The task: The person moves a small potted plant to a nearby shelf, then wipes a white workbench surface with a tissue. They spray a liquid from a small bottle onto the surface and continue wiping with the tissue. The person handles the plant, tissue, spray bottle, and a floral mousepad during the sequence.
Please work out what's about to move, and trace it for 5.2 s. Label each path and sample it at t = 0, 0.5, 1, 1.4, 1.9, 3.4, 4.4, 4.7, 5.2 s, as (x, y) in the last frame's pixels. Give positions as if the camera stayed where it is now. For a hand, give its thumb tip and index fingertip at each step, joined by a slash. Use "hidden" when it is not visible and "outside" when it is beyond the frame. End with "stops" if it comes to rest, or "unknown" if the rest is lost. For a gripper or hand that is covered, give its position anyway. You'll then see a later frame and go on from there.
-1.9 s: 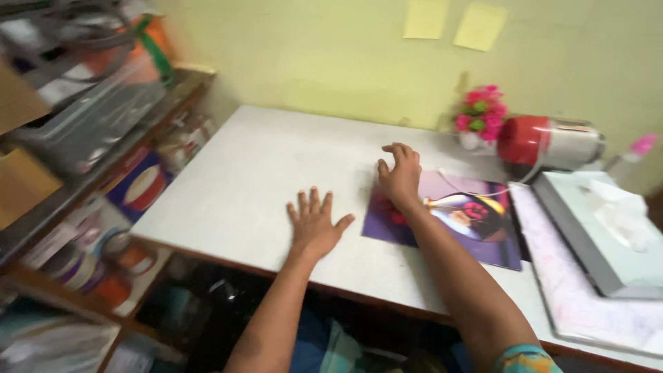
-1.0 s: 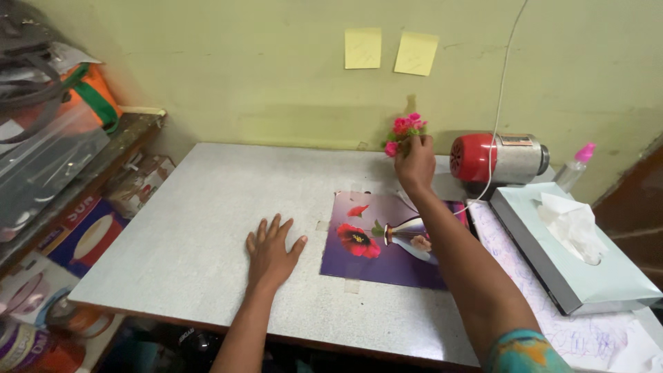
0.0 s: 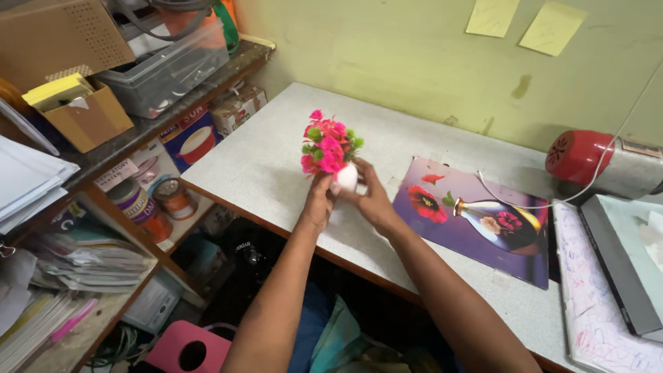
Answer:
pink flower plant in white pot: (333, 153) (337, 166) (341, 170) (340, 168) (346, 175) (39, 132) outside outside outside
left hand: (330, 169)/(337, 158) (340, 170)/(326, 150) (344, 174)/(335, 157) (340, 171)/(332, 158) (343, 178)/(338, 161) (73, 169)/(8, 154) outside (16, 210)/outside (294, 215)/(278, 193)
right hand: (336, 190)/(352, 156) (340, 210)/(344, 177) (344, 216)/(342, 184) (341, 217)/(341, 186) (356, 225)/(345, 190) (90, 181)/(78, 153) (37, 211)/(2, 184) (52, 212)/(24, 191) (301, 219)/(294, 188)

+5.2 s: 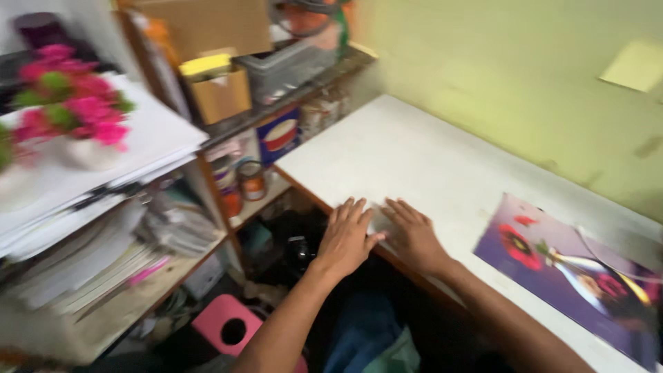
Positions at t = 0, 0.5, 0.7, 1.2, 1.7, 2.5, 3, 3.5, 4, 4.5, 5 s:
large white tissue sheet: hidden outside outside outside outside outside outside outside outside (653, 248) outside
left hand: (383, 235)/(370, 208) (477, 233)/(481, 217) (480, 226)/(488, 211) (487, 230)/(497, 210) (496, 229)/(494, 213) (494, 240)/(493, 222) outside outside outside/(658, 161) (634, 236)/(640, 240) (636, 361)/outside
right hand: (384, 239)/(383, 207) (454, 275)/(463, 246) (459, 269)/(466, 242) (475, 274)/(478, 249) outside outside outside outside outside (653, 320)/outside outside

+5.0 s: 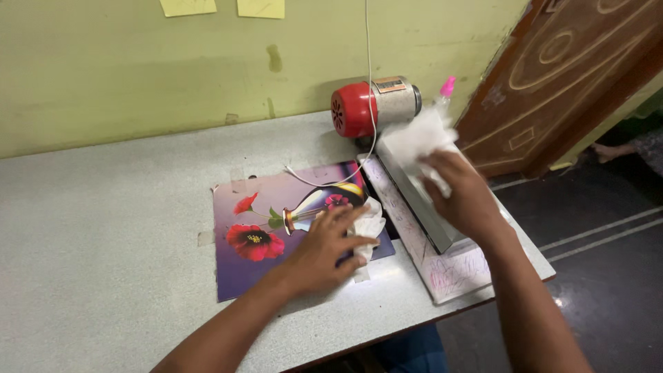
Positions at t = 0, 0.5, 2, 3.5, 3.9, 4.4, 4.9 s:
crumpled white tissue: (368, 225) (352, 218) (287, 193) (317, 123) (288, 121) (307, 122) (326, 122)
large white tissue sheet: (420, 142) (440, 151) (433, 166) (433, 166) (433, 166) (433, 166) hidden
left hand: (362, 264)/(373, 241) (360, 267)/(361, 230) (281, 200)/(285, 172) (171, 208)/(156, 191) (155, 203)/(138, 192) (82, 175)/(75, 167) (123, 210)/(92, 197)
right hand: (428, 179)/(431, 158) (405, 202)/(440, 182) (278, 184)/(286, 178) (297, 142)/(320, 125) (242, 132)/(279, 119) (117, 183)/(131, 187) (315, 151)/(325, 142)

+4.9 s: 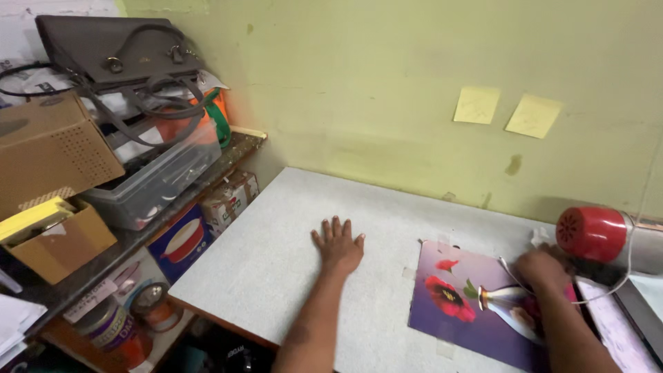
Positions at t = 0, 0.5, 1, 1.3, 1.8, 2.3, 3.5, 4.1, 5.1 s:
crumpled white tissue: (541, 239) (383, 220) (331, 245) (425, 209) (405, 194) (291, 164) (373, 207) (281, 197) (353, 205)
left hand: (361, 236)/(346, 219) (239, 262)/(220, 249) (245, 259)/(228, 245) (252, 253)/(236, 237) (263, 241)/(251, 222) (263, 234)/(253, 218) (236, 217)/(233, 219) (227, 216)/(221, 221) (238, 284)/(226, 273)
right hand: (521, 261)/(534, 257) (377, 239)/(387, 239) (352, 247)/(338, 239) (433, 215)/(442, 203) (375, 200)/(411, 197) (271, 183)/(294, 169) (383, 220)/(383, 203) (279, 215)/(279, 202) (342, 223)/(352, 204)

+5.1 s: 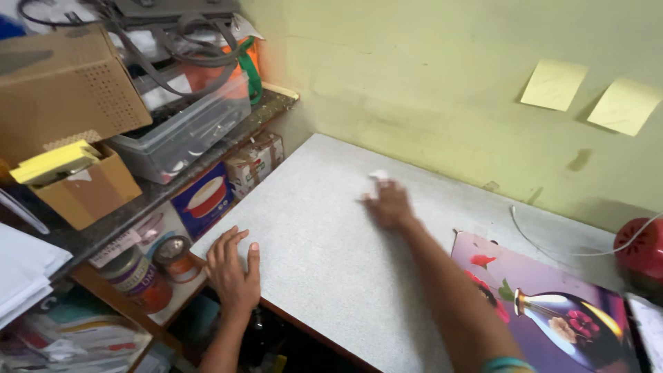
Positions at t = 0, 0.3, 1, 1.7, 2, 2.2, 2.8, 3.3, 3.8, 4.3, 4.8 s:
crumpled white tissue: (379, 179) (242, 214) (403, 211) (301, 246) (329, 254) (345, 242) (372, 233) (367, 215) (381, 174) (305, 162) (203, 235)
left hand: (256, 245)/(244, 232) (252, 245)/(217, 224) (259, 247)/(228, 225) (294, 261)/(301, 260) (328, 270)/(312, 248) (306, 264)/(302, 248) (346, 257)/(354, 248) (256, 236)/(258, 224) (235, 235)/(229, 226) (228, 233)/(221, 220) (206, 246)/(186, 232)
right hand: (365, 196)/(378, 177) (244, 243)/(252, 216) (388, 228)/(408, 205) (292, 248)/(288, 226) (337, 236)/(328, 224) (379, 220)/(376, 212) (388, 239)/(384, 229) (358, 212)/(379, 195) (363, 163)/(391, 159) (291, 164)/(303, 145) (210, 274)/(194, 241)

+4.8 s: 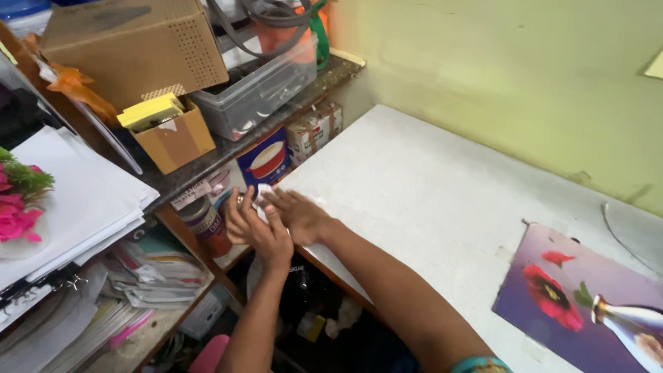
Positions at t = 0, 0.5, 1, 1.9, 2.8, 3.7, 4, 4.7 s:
crumpled white tissue: (266, 196) (396, 179) (440, 203) (527, 219) (425, 369) (572, 283) (613, 293) (583, 238)
left hand: (270, 205)/(252, 190) (328, 213)/(308, 198) (323, 215)/(315, 197) (365, 238)/(346, 221) (372, 252)/(354, 230) (523, 334)/(512, 302) (516, 327)/(508, 302) (495, 306)/(490, 289)
right hand: (270, 232)/(258, 201) (380, 185)/(380, 166) (435, 212)/(428, 190) (529, 207)/(525, 188) outside (549, 305)/(567, 281) (637, 339)/(638, 297) (548, 251)/(565, 233)

